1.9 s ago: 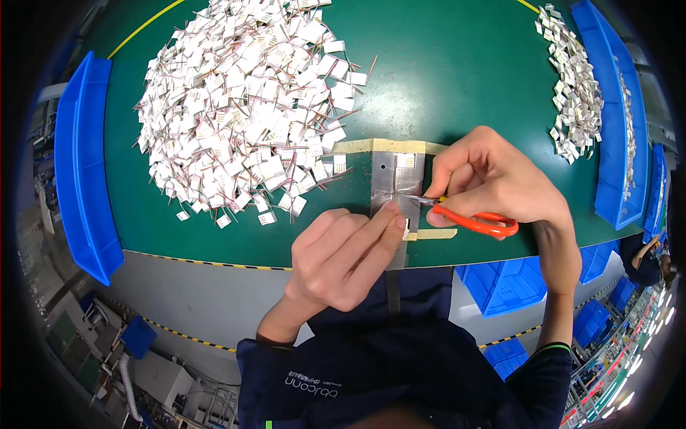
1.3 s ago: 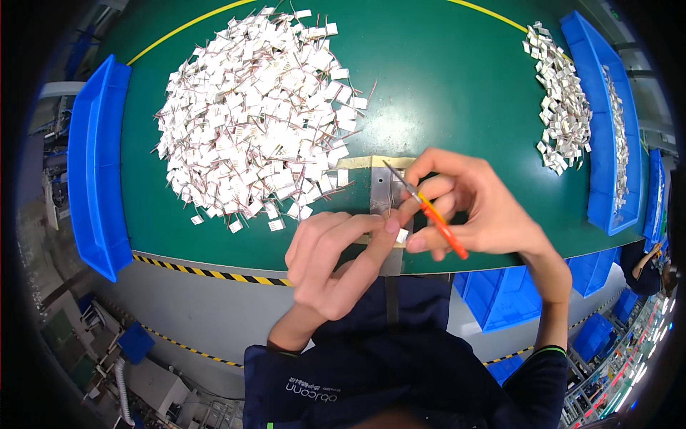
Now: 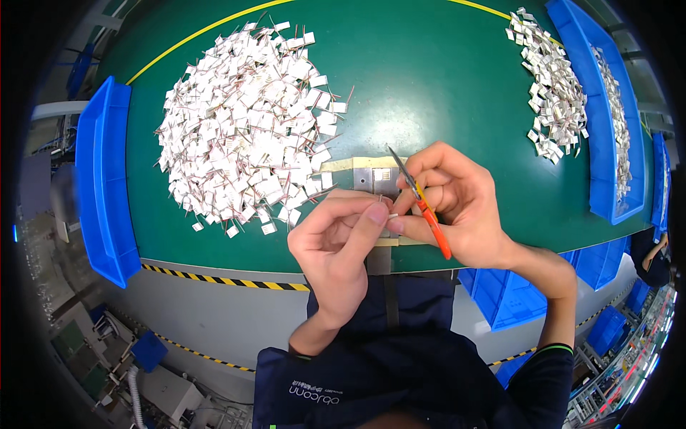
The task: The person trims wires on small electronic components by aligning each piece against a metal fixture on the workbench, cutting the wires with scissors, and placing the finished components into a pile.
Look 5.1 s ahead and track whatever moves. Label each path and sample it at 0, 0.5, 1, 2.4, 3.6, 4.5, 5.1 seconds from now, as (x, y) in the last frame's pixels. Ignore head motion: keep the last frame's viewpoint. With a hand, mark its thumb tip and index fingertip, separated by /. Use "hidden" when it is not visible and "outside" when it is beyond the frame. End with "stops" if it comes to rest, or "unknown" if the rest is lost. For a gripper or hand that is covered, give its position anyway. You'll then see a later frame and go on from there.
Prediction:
orange and yellow scissors: (422, 204) (417, 216) (439, 235) (438, 224) (419, 175) (432, 198) (442, 178)
small white wired component: (392, 217) (389, 228) (382, 260) (376, 262) hidden hidden hidden
small white wired component: (383, 175) (383, 175) (383, 175) (383, 175) (389, 184) (407, 236) (401, 199)
left hand: (375, 209)/(374, 201) (375, 212)/(372, 215) (374, 235)/(366, 238) (375, 239)/(365, 242) (356, 206)/(354, 199) (384, 229)/(381, 221) (389, 209)/(386, 191)
right hand: (397, 226)/(401, 180) (398, 240)/(397, 193) (430, 249)/(420, 233) (430, 230)/(418, 215) (414, 189)/(408, 152) (418, 234)/(399, 195) (413, 209)/(411, 165)

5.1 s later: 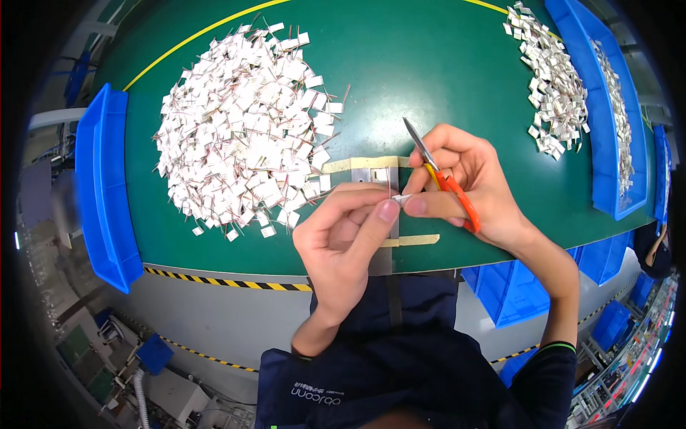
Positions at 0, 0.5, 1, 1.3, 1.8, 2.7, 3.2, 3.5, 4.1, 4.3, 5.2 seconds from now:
orange and yellow scissors: (442, 178) (439, 194) (435, 201) (435, 215) (446, 239) (444, 239) (436, 204) (458, 135) (554, 69) (567, 72) (405, 271)
small white wired component: (400, 199) (402, 213) (398, 225) (394, 242) (392, 251) (387, 255) (370, 243) hidden hidden hidden hidden
left hand: (388, 210)/(385, 192) (386, 207)/(384, 196) (384, 211)/(382, 203) (381, 225)/(375, 226) (382, 234)/(375, 238) (383, 239)/(375, 241) (353, 230)/(348, 231) (274, 182)/(251, 167) (260, 187)/(241, 165) (272, 187)/(253, 169) (389, 311)/(386, 299)
right hand: (412, 210)/(410, 165) (409, 219)/(411, 175) (408, 229)/(405, 186) (420, 237)/(409, 201) (448, 251)/(420, 233) (447, 246)/(421, 230) (434, 224)/(407, 189) (432, 156)/(428, 119) (553, 65)/(561, 53) (551, 53)/(566, 53) (389, 302)/(381, 268)

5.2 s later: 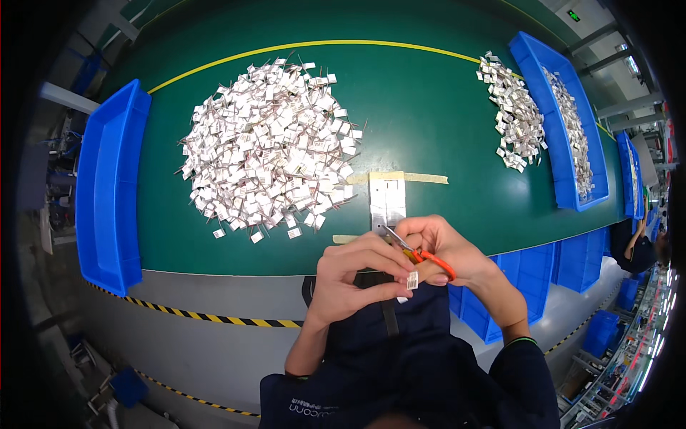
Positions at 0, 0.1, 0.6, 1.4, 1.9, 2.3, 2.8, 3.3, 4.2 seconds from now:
orange and yellow scissors: (417, 254) (419, 258) (421, 221) (412, 178) (406, 172) (408, 173) (430, 169) (430, 211) (429, 214)
small white wired component: (413, 280) (414, 284) (395, 236) (389, 195) (390, 187) stops
small white wired component: (403, 298) (402, 291) (399, 265) (394, 228) (393, 230) (393, 229) (395, 229) (397, 231) (401, 236)
left hand: (407, 289)/(407, 274) (407, 289)/(403, 277) (391, 246)/(385, 238) (378, 219)/(385, 203) (380, 224)/(384, 207) (381, 230)/(386, 211) (379, 235)/(385, 213) (375, 243)/(381, 219) (380, 242)/(386, 225)
right hand: (406, 281)/(397, 255) (404, 280)/(398, 256) (406, 241)/(406, 210) (395, 186)/(397, 169) (393, 188)/(393, 161) (392, 189)/(392, 162) (415, 176)/(408, 162) (423, 210)/(417, 215) (423, 214)/(418, 214)

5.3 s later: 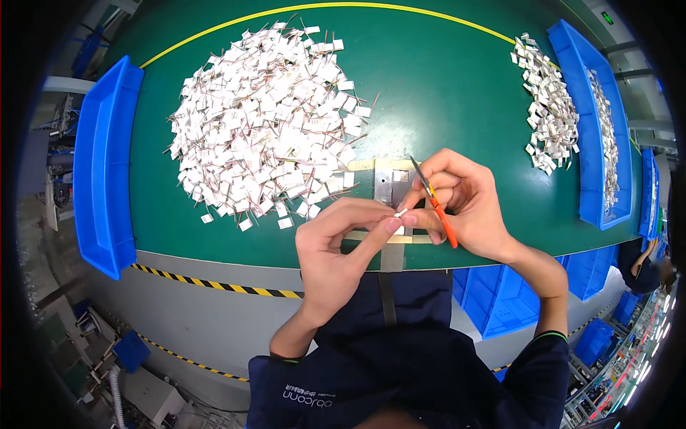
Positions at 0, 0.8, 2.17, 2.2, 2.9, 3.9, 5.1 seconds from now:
orange and yellow scissors: (434, 202) (436, 199) (435, 214) (435, 213) (448, 240) (446, 243) (452, 247)
small white wired component: (401, 214) (401, 226) (405, 226) (404, 226) (399, 255) (398, 257) (400, 260)
left hand: (391, 224)/(388, 215) (347, 208)/(346, 201) (392, 213)/(390, 205) (391, 213)/(390, 205) (393, 231)/(385, 237) (393, 234)/(385, 240) (396, 240)/(390, 243)
right hand: (408, 222)/(417, 189) (412, 228)/(411, 194) (411, 234)/(416, 198) (411, 234)/(415, 197) (438, 251)/(428, 237) (440, 247)/(427, 233) (443, 254)/(434, 243)

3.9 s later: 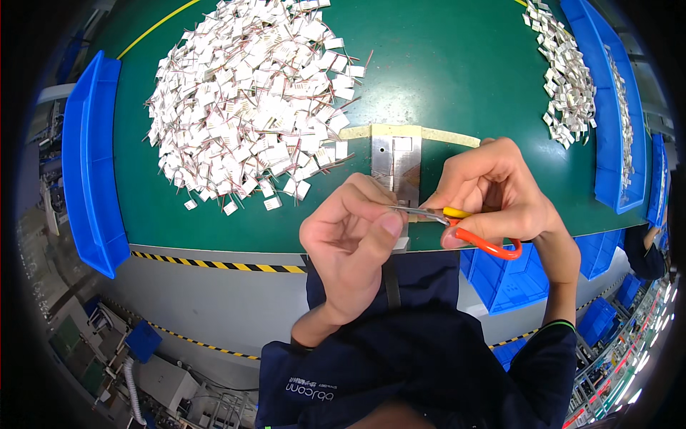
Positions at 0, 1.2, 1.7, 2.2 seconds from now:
right hand: (450, 230)/(436, 214) (455, 239)/(443, 226) (459, 240)/(441, 221) (461, 228)/(443, 214)

